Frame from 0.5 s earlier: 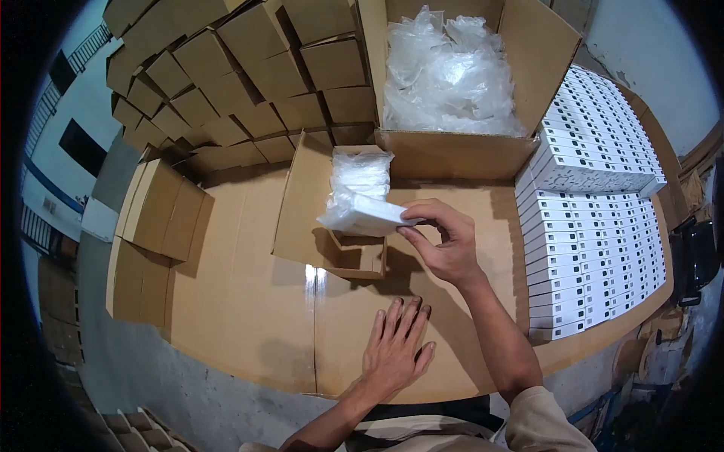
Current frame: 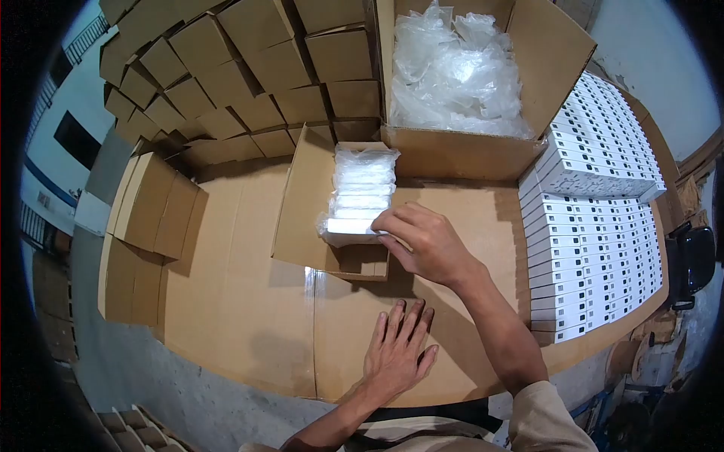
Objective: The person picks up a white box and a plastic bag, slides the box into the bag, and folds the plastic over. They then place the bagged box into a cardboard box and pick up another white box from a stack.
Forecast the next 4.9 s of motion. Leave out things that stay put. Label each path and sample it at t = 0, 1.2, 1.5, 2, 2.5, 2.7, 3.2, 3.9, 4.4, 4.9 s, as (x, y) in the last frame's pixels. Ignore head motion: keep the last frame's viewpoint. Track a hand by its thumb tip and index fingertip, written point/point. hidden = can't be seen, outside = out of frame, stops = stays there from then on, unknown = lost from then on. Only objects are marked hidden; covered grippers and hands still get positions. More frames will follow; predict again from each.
white box in a clear plastic bag: (354, 231) (359, 235) (369, 231) stops
small white box: (653, 193) (653, 193) (653, 193) (653, 193) (653, 193) (655, 195) (653, 202) (635, 214) (541, 206) (481, 209)
left hand: (435, 348)/(428, 312) (437, 347)/(429, 309) (441, 335)/(432, 297) (457, 261)/(456, 227) (497, 256)/(487, 224) (493, 255)/(483, 223) (497, 255)/(485, 224) (472, 243)/(472, 216) (460, 229)/(458, 211) (440, 201)/(441, 198)
right hand: (386, 240)/(381, 229) (387, 249)/(382, 233) (404, 253)/(395, 225) (595, 228)/(604, 196) (659, 205)/(669, 187) (657, 209)/(665, 190) (660, 211)/(664, 198) (636, 221)/(645, 210) (542, 217)/(557, 198) (484, 221)/(496, 201)

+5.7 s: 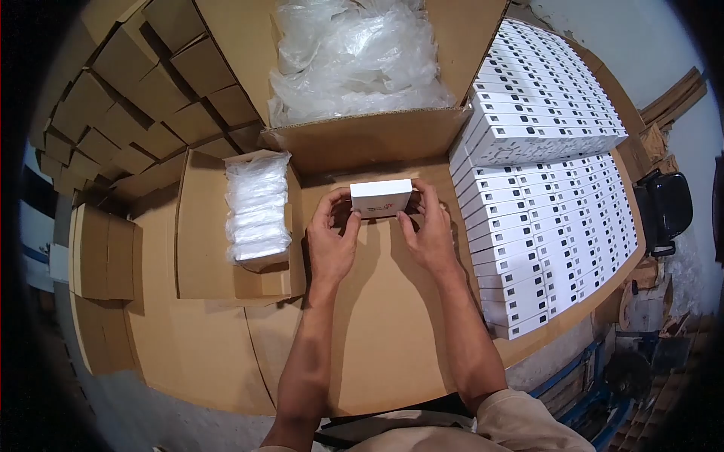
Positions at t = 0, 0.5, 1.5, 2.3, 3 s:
left hand: (356, 212)/(349, 191) (356, 217)/(349, 199) (368, 117)/(359, 98) (384, 45)/(364, 37) outside
right hand: (403, 212)/(411, 184) (402, 216)/(409, 185) (417, 222)/(421, 180) stops

